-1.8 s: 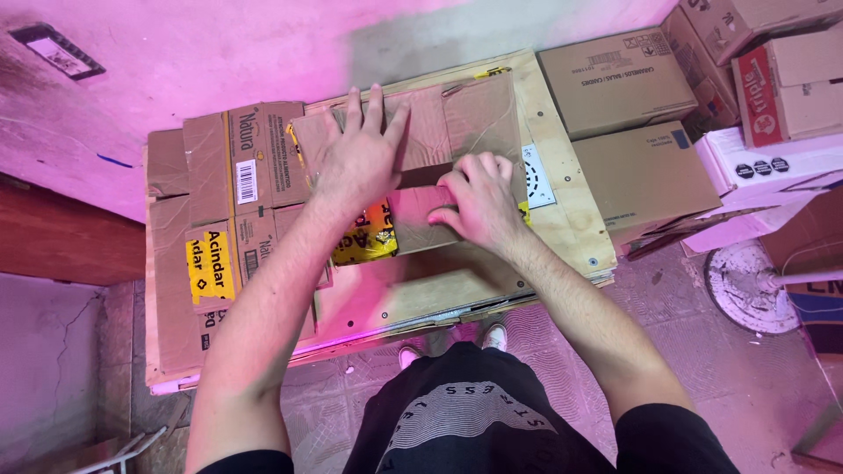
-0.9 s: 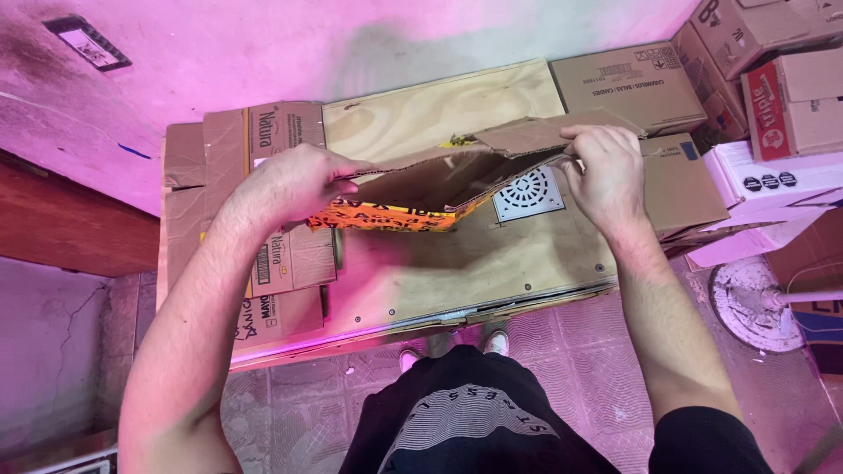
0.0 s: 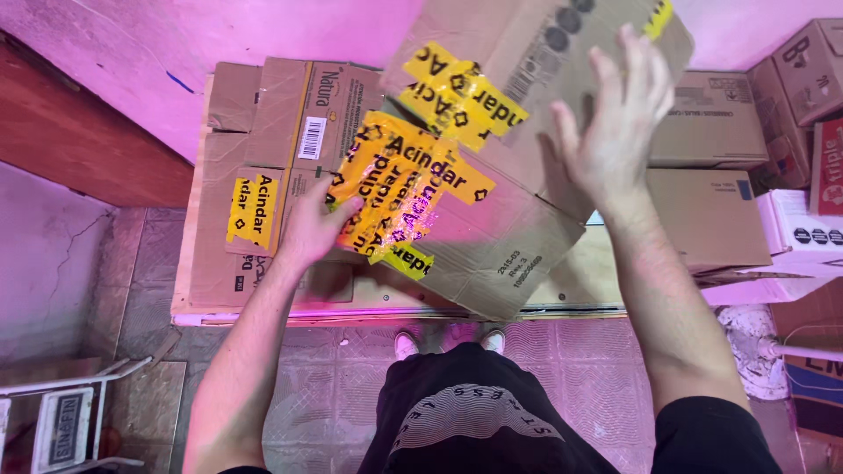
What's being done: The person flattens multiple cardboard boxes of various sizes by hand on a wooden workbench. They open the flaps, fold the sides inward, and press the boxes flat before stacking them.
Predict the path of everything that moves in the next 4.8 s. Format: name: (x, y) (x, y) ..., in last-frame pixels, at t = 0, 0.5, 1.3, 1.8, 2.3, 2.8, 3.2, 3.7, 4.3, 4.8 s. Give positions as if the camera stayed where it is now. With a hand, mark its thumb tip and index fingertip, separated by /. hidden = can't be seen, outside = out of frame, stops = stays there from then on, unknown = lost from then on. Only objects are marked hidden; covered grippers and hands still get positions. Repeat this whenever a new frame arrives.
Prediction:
brown cardboard box with yellow Acindar tape: (507, 147) (373, 176) (380, 185) (379, 175) stops
brown cardboard box with red Triple logo: (830, 166) (830, 166) (830, 166) (830, 166) (830, 166) (830, 166) outside outside (551, 179) (543, 184)
left hand: (360, 202)/(353, 180) (314, 237)/(284, 225) (306, 222)/(289, 205) (455, 254)/(454, 231) (533, 247)/(523, 219) (539, 241)/(530, 216) (532, 241)/(522, 218) (531, 238)/(521, 218) (565, 185)/(568, 133) (541, 199)/(563, 153)
right hand: (554, 108)/(596, 54) (360, 286)/(353, 236) (366, 290)/(363, 243) (498, 247)/(507, 226) (673, 219)/(689, 201) outside outside (829, 217)/outside (553, 235)/(558, 191) (544, 237)/(547, 206)

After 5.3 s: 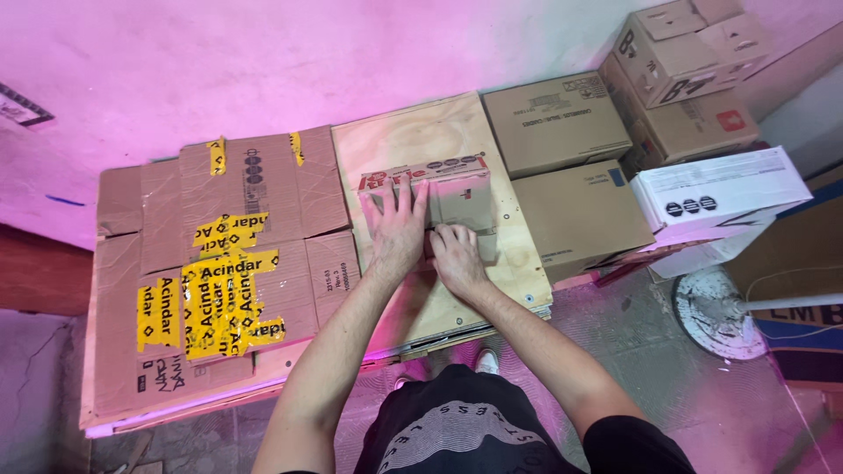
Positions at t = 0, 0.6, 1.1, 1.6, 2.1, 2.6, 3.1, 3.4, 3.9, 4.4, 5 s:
brown cardboard box with red Triple logo: (429, 211) (427, 215) (423, 210) (425, 215) (432, 221) (437, 231) (434, 241) (424, 192) (427, 205) (425, 208) (414, 214)
left hand: (422, 229)/(425, 187) (415, 232)/(419, 189) (417, 231)/(420, 184) (422, 230)/(417, 173) (427, 213)/(424, 178) (422, 206)/(418, 198) (391, 218)/(361, 194) (386, 213)/(358, 213) (409, 233)/(380, 202) (415, 201)/(417, 165) (399, 196)/(400, 173)
right hand: (437, 262)/(431, 236) (433, 262)/(426, 238) (431, 262)/(429, 243) (434, 268)/(431, 267) (447, 291)/(444, 290) (484, 193)/(494, 171) (474, 208)/(491, 173) (478, 199)/(496, 192) (434, 257)/(441, 206) (435, 260)/(440, 227) (434, 255)/(451, 247)

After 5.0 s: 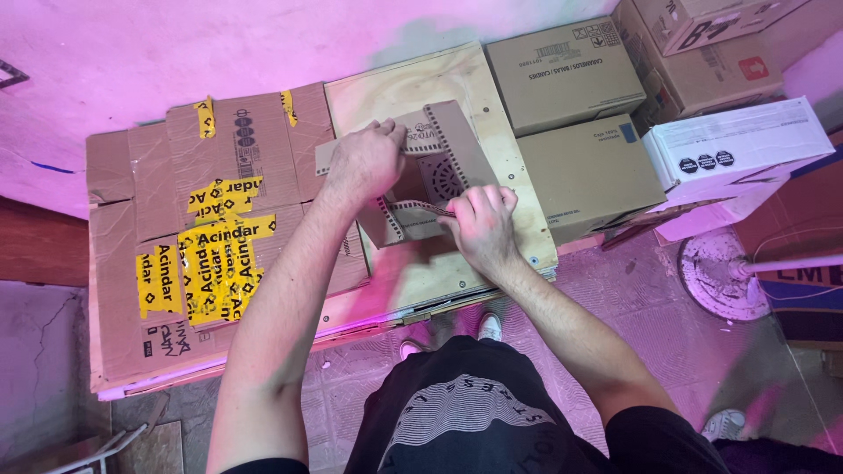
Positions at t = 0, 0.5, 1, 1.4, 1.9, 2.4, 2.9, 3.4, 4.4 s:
brown cardboard box with red Triple logo: (415, 178) (437, 172) (442, 133) (329, 160) (295, 188) (281, 172) stops
small brown Bombon Lomoro cardboard box: (711, 20) (711, 20) (711, 20) (711, 20) (711, 20) (711, 20) (711, 20) (711, 20) outside
left hand: (399, 159)/(400, 134) (363, 164)/(365, 171) (365, 208)/(359, 193) (287, 220)/(279, 214) (251, 235)/(237, 232) (304, 232)/(287, 215) (441, 243)/(436, 222) (457, 239)/(445, 217) (451, 241)/(442, 223)
right hand: (436, 221)/(454, 212) (500, 193)/(506, 191) (483, 112)/(493, 97) (354, 223)/(360, 181) (335, 274)/(325, 237) (342, 254)/(343, 227) (484, 220)/(488, 206) (602, 148)/(607, 135) (658, 35)/(708, 5)

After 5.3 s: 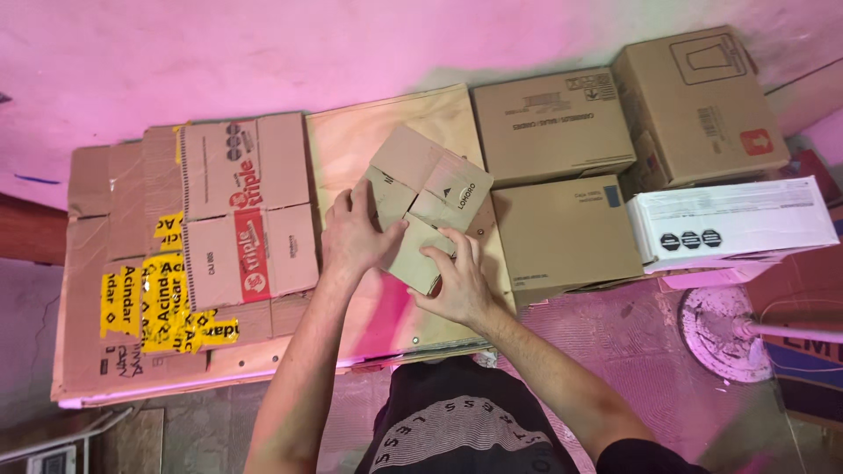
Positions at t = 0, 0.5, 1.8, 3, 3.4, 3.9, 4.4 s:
small brown Bombon Lomoro cardboard box: (421, 208) (407, 236) (409, 241) (407, 232) (385, 236) (403, 238) (399, 241)
left hand: (403, 224)/(360, 178) (396, 242)/(381, 226) (407, 238)/(403, 182) (322, 210)/(331, 203) (279, 191)/(302, 192) (370, 245)/(353, 204) (388, 244)/(379, 228)
right hand: (415, 288)/(424, 248) (413, 309)/(413, 244) (431, 314)/(418, 256) (498, 270)/(488, 270) (516, 219)/(511, 213) (489, 228)/(516, 210) (427, 267)/(438, 231)

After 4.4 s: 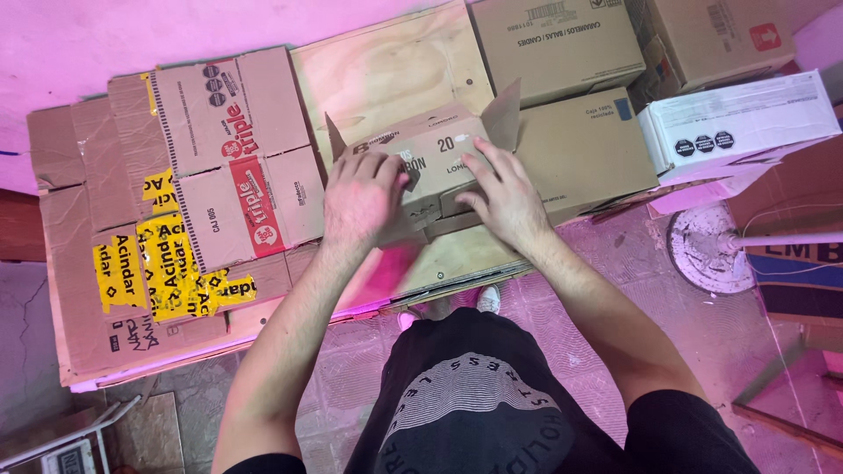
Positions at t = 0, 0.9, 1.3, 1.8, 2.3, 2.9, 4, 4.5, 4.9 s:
small brown Bombon Lomoro cardboard box: (421, 171) (413, 134) (410, 139) (421, 139) (463, 117) (317, 128) (277, 127) stops
left hand: (410, 176)/(398, 160) (409, 148)/(407, 99) (385, 123)/(389, 80) (315, 130)/(342, 98) (382, 179)/(369, 142) (272, 199)/(266, 199) (328, 204)/(317, 185) (477, 228)/(474, 196) (482, 213)/(473, 186)
right hand: (455, 195)/(465, 153) (445, 187)/(441, 167) (447, 192)/(458, 189) (502, 169)/(503, 166) (546, 85)/(556, 73) (387, 183)/(387, 145) (379, 234)/(382, 214) (529, 216)/(533, 207) (666, 189)/(680, 172)

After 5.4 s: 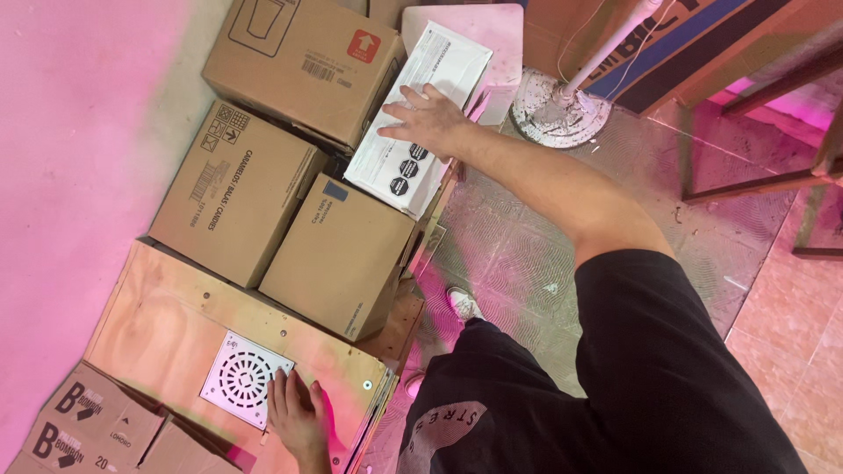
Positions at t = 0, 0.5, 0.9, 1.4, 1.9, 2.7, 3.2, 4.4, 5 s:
white cardboard box with black octagon labels: (421, 118) (419, 120) (431, 121) (454, 99) (209, 379) (176, 461) (160, 429) outside outside
left hand: (313, 383)/(292, 371) (312, 386)/(291, 373) (312, 387)/(291, 373) (313, 384)/(293, 370) outside outside outside/(174, 469) outside outside
right hand: (441, 145)/(380, 130) (451, 170)/(375, 141) (457, 167)/(380, 148) (453, 172)/(367, 119) (256, 449)/(115, 409) outside/(263, 473) (261, 429)/(248, 423) (184, 436)/(171, 365) (190, 341)/(188, 340)

